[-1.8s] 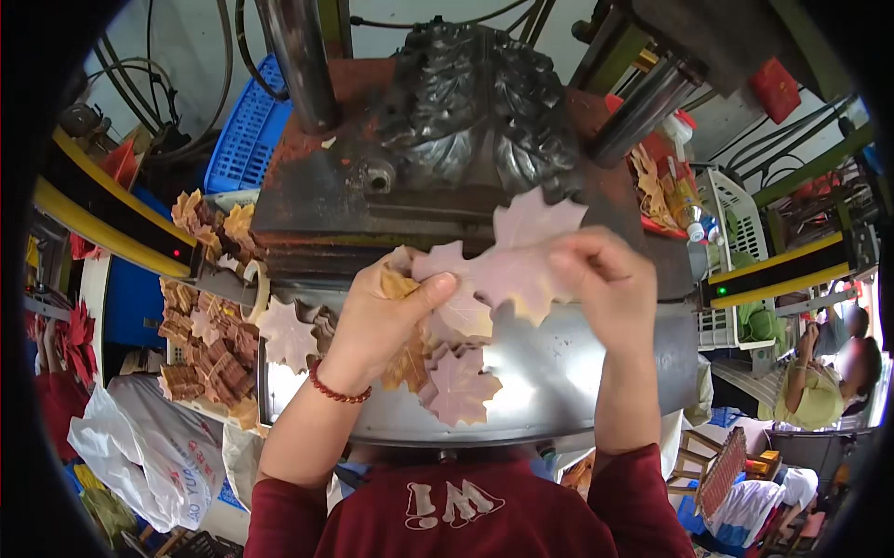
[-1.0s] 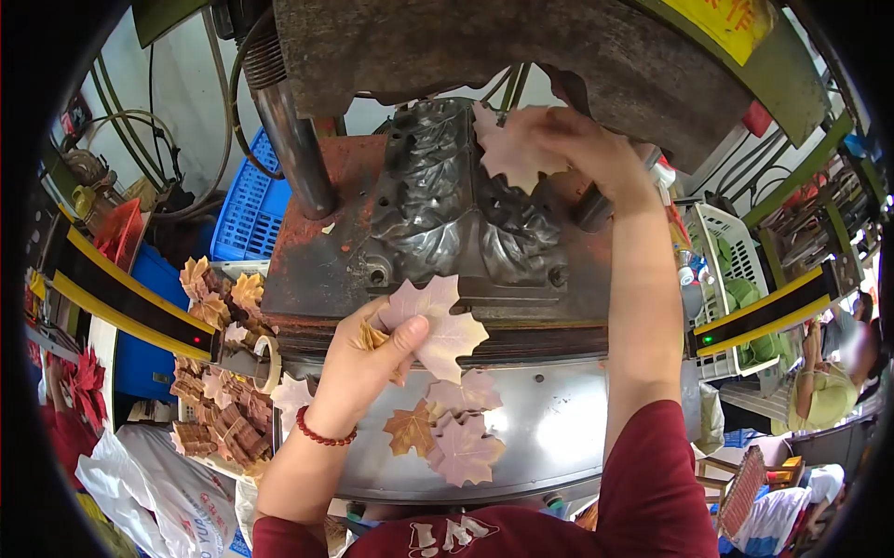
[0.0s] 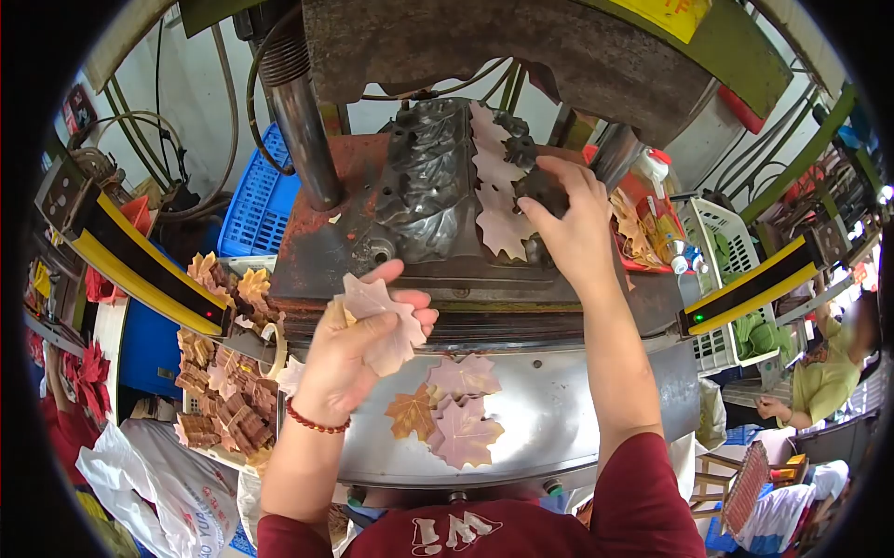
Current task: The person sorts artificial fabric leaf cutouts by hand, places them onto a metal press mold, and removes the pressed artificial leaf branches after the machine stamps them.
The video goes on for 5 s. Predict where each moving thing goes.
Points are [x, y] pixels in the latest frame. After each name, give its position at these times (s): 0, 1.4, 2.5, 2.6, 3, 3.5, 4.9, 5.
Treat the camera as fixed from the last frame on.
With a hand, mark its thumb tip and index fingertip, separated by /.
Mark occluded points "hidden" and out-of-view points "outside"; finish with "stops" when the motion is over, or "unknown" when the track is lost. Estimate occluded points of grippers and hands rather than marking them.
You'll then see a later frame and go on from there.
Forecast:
stack of small fabric leaves: [377, 321] [341, 222] [381, 133] [389, 145] [436, 221] [533, 381] [390, 496] [391, 492]
pressed pink leaf branch: hidden hidden [526, 114] [501, 107] [530, 145] [560, 264] [458, 447] [453, 448]
small pale pink fabric leaf: hidden [354, 222] [427, 219] stops
left hand: [396, 302]/[399, 267] [352, 201]/[359, 201] [426, 123]/[427, 129] [455, 89]/[461, 99] [586, 202]/[573, 191] [538, 360]/[545, 328] [397, 479]/[393, 473] [395, 475]/[391, 471]
right hand: [523, 207]/[535, 178] [418, 138]/[438, 124] [501, 137]/[501, 140] [497, 141]/[496, 143] [469, 123]/[488, 106] [463, 87]/[474, 69] [558, 437]/[565, 421] [535, 465]/[548, 444]

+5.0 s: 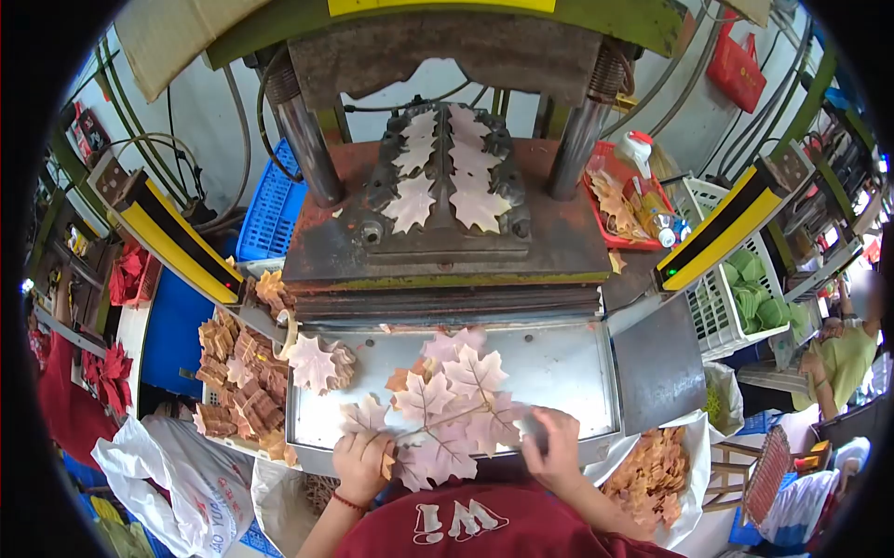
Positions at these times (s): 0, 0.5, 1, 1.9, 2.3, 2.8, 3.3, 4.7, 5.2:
stack of small fabric leaves: [387, 460] [387, 465] [387, 466] [607, 403] [450, 387] [430, 423] [416, 388] [422, 413] [419, 355]
pressed pink leaf branch: [444, 416] [441, 417] [443, 417] [650, 369] [618, 365] [568, 363] stops
pink fabric leaf: hidden hidden hidden hidden hidden [454, 384] [471, 382] [482, 402] [486, 246]
pink fabric leaf: hidden hidden hidden hidden hidden hidden hidden [486, 410] [487, 259]
left hand: [391, 444]/[387, 439] [392, 443]/[386, 436] [392, 442]/[387, 435] [605, 396]/[611, 380] [477, 375]/[481, 364] [450, 418]/[441, 402] [443, 386]/[437, 359] [430, 417]/[436, 392] [429, 342]/[445, 311]
right hand: [526, 433]/[536, 410] [519, 435]/[527, 412] [517, 435]/[526, 413] [698, 370]/[700, 356] [670, 360]/[674, 344] [462, 388]/[471, 371] [486, 374]/[473, 356] [503, 395]/[500, 386] [511, 246]/[507, 232]

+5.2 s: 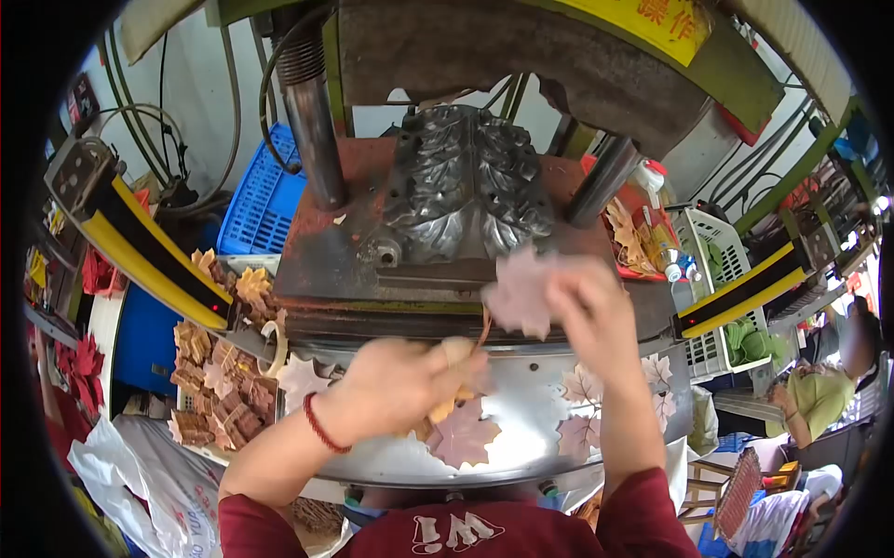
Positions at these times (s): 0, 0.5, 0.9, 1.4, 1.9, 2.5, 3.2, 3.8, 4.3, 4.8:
stack of small fabric leaves: [444, 400] [467, 314] [486, 285] [467, 202] [367, 222] [349, 207] [363, 219] [316, 254] [316, 255] [370, 174]
pink fabric leaf: [522, 286] [495, 138] stops
pink fabric leaf: [522, 300] [497, 143] [498, 164] [499, 182] stops
pink fabric leaf: hidden [512, 271] [519, 254] [507, 233] stops
small pale pink fabric leaf: hidden hidden hidden hidden [373, 225] [437, 135] [440, 127] stops
small pale pink fabric leaf: hidden hidden hidden hidden hidden [366, 213] [435, 169] stops
small pale pink fabric leaf: hidden hidden hidden hidden hidden hidden [373, 222] [431, 221] stops
left hand: [453, 386]/[474, 355] [473, 305]/[501, 278] [488, 275]/[515, 250] [480, 197]/[479, 186] [378, 204]/[385, 186] [356, 178]/[363, 180] [375, 201]/[367, 193] [313, 214]/[324, 221] [325, 214]/[335, 211] [413, 129]/[423, 130]
right hand: [550, 289]/[547, 273] [505, 120]/[509, 110] [502, 148]/[511, 130] [547, 185]/[546, 165] [436, 195]/[438, 172] [417, 100]/[424, 79] [399, 170]/[418, 167] [466, 125]/[465, 124] [477, 117]/[471, 105] [511, 157]/[504, 145]

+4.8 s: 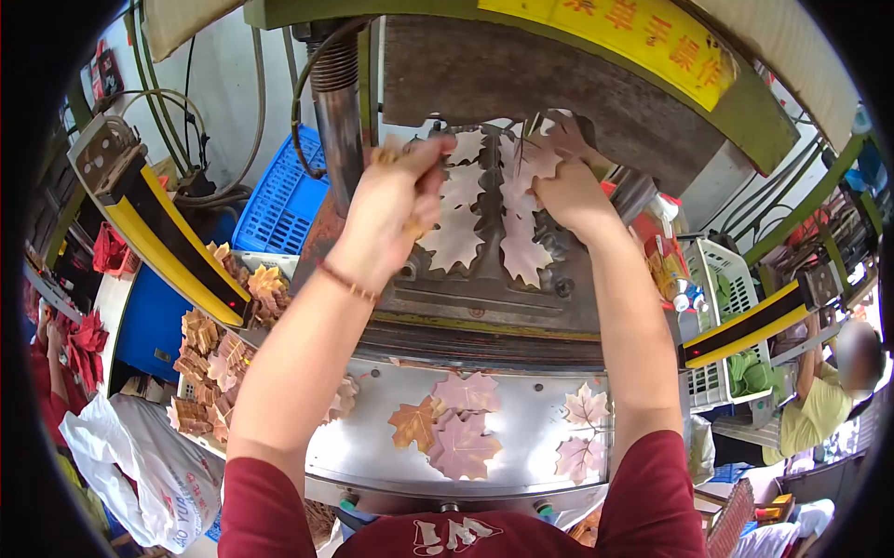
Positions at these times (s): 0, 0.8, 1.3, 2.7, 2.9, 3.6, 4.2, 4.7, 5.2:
stack of small fabric leaves: [398, 188] [465, 494] [389, 497] outside [515, 526] [595, 444] [506, 501] [435, 472] [431, 440]
pressed pink leaf branch: [556, 146] [566, 332] [447, 451] [490, 475] [557, 479] [615, 423] [584, 431] stops
pink fabric leaf: hidden hidden hidden hidden hidden hidden [467, 445] [473, 417] [518, 441]
left hand: [443, 148]/[452, 150] [506, 455]/[500, 444] [396, 483]/[391, 480] [475, 529]/[482, 521] [535, 507]/[544, 493] [599, 441]/[596, 431] [521, 497]/[525, 491] [459, 464]/[452, 450] [458, 440]/[455, 426]
right hand: [534, 182]/[527, 169] [589, 280]/[594, 252] [516, 488]/[518, 478] [541, 496]/[544, 483] [622, 480]/[630, 472] [672, 418]/[670, 411] [508, 445]/[514, 415] [496, 408]/[498, 401] [540, 429]/[532, 423]

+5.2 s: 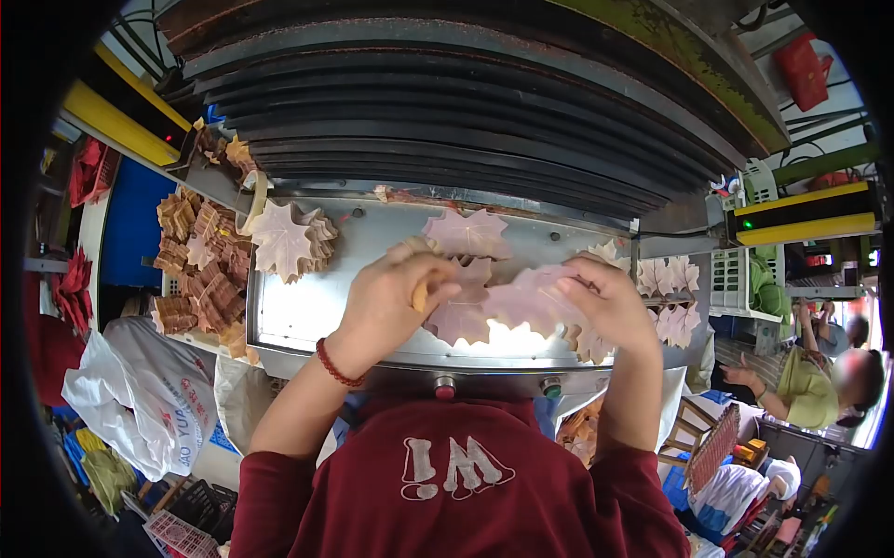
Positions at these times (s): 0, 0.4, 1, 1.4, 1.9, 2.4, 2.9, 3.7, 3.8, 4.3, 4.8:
stack of small fabric leaves: [420, 293] [438, 316] [432, 314] [486, 143] [515, 103] [435, 53] [370, 23] outside outside outside outside
pink fabric leaf: [531, 299] [542, 295] [567, 244] outside outside stops
pink fabric leaf: [458, 310] [471, 310] [557, 253] outside outside [541, 13] stops
pink fabric leaf: hidden hidden [473, 263] [534, 103] [558, 83] [572, 63] [542, 60] stops
small pale pink fabric leaf: hidden hidden hidden hidden hidden hidden [367, 41] outside outside outside outside
small pale pink fabric leaf: hidden hidden hidden hidden hidden hidden hidden hidden hidden [395, 2] outside
left hand: [456, 293]/[452, 275] [450, 304]/[456, 290] [436, 282]/[461, 264] [472, 110]/[509, 79] [497, 76]/[534, 44] [557, 56]/[554, 45] outside outside outside outside outside
right hand: [558, 285]/[548, 278] [567, 288]/[562, 277] [601, 227]/[590, 209] outside outside outside [550, 40]/[543, 21] outside outside outside outside

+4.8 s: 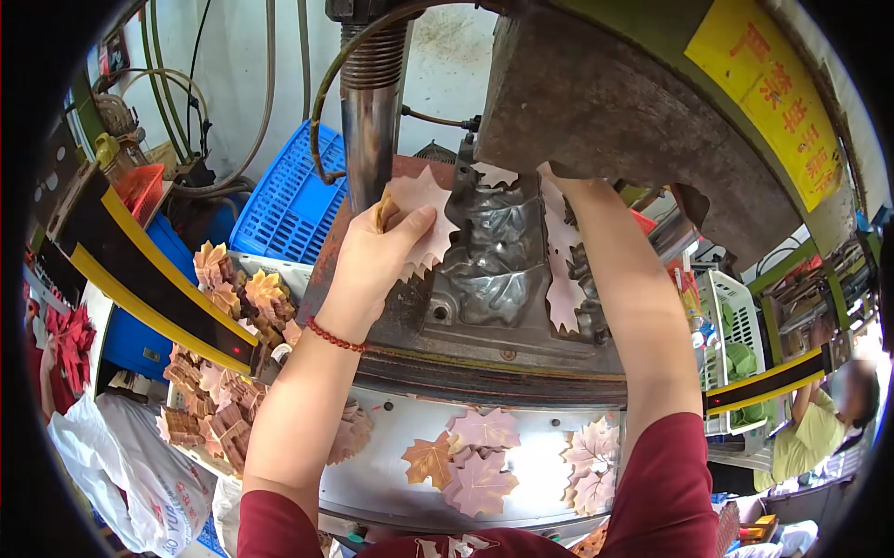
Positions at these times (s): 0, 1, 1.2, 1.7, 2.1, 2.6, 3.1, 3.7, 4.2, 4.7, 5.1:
stack of small fabric leaves: [418, 220] [368, 302] [375, 303] [517, 316] [630, 323] [405, 556] [404, 549] [404, 547] outside [556, 557] [617, 478]
pressed pink leaf branch: hidden hidden hidden [592, 195] [614, 344] [484, 516] [470, 517] [475, 509] [506, 500] [624, 514] [635, 461]
small pale pink fabric leaf: [456, 213] [495, 210] [495, 210] [495, 210] [495, 210] [495, 210] [495, 210] hidden hidden hidden hidden
small pale pink fabric leaf: [420, 220] [502, 283] [502, 283] [502, 283] [502, 283] [502, 283] [502, 283] hidden hidden hidden hidden
left hand: [430, 208]/[429, 207] [384, 263]/[388, 263] [410, 268]/[406, 263] [567, 148]/[573, 164] [654, 316]/[639, 313] [417, 543]/[421, 534] [411, 530]/[413, 526] [413, 530]/[415, 526] [514, 557]/[527, 543] [572, 537]/[582, 527] [622, 470]/[619, 463]
right hand: [496, 143]/[515, 130] [529, 208]/[538, 195] [585, 139]/[567, 129] [576, 223]/[569, 205] [594, 190]/[582, 167] [535, 527]/[535, 516] [520, 531]/[520, 520] [520, 535]/[527, 517] [547, 522]/[559, 506] [659, 512]/[665, 499] [670, 455]/[672, 443]

